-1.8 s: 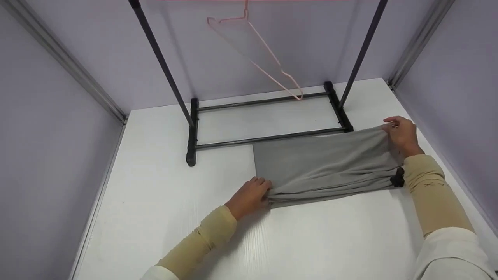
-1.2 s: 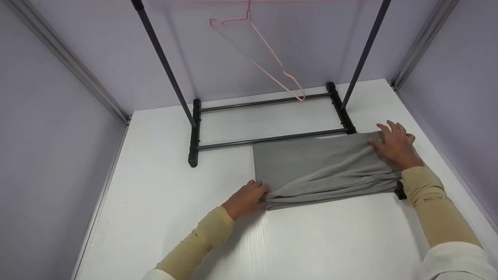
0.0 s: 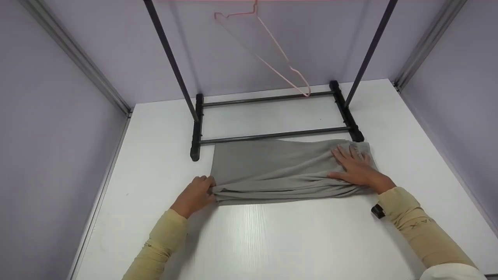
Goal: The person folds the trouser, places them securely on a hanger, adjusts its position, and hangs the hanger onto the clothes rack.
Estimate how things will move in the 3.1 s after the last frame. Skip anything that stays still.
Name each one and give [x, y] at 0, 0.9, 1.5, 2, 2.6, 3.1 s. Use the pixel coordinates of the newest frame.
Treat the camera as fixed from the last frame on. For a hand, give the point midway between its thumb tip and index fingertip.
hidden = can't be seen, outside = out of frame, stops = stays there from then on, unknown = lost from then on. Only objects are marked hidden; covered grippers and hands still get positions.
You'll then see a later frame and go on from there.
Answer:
gray trousers: [289, 171] [274, 168] stops
left hand: [212, 193] [209, 196] [208, 200] [206, 203] [228, 174] unknown
right hand: [330, 162] [307, 172] [331, 183] [337, 188] [312, 164] [317, 160]

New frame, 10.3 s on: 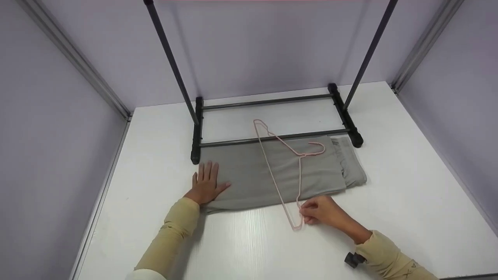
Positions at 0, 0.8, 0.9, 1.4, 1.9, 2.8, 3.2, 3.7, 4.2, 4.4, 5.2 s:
gray trousers: [279, 173] [279, 173] [279, 173] [279, 173] [279, 173] [280, 173] [281, 173] [291, 170] [293, 170] stops
right hand: [300, 211] [309, 172] [309, 163] [297, 165] stops

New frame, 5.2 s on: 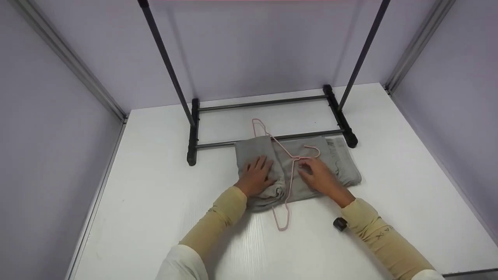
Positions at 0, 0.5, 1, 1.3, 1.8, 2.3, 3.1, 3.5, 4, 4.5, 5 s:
pink wire hanger: [280, 168] [280, 167] [280, 165] [277, 163] [273, 163] [266, 163] [258, 166] [255, 167] stops
right hand: [297, 168] [291, 175] [290, 173] [285, 177] [278, 181] [269, 181] [272, 173] [279, 163] [274, 165] [268, 158] [272, 151]

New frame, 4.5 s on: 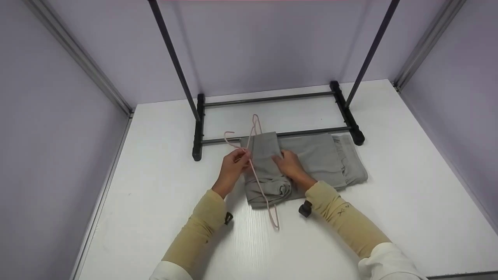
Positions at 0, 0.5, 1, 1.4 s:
right hand: [273, 155] [278, 147] [292, 133] [306, 125]

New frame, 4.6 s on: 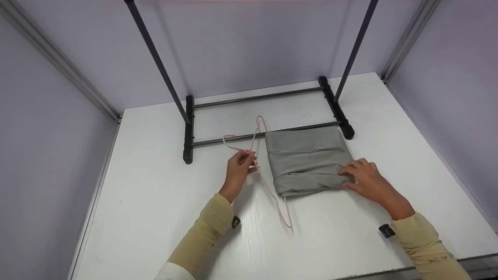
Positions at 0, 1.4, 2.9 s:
gray trousers: [308, 161] [305, 160] [289, 167]
pink wire hanger: [263, 163] [262, 162] [267, 137]
left hand: [253, 155] [254, 152] [264, 114]
right hand: [340, 181] [324, 146] [305, 153]

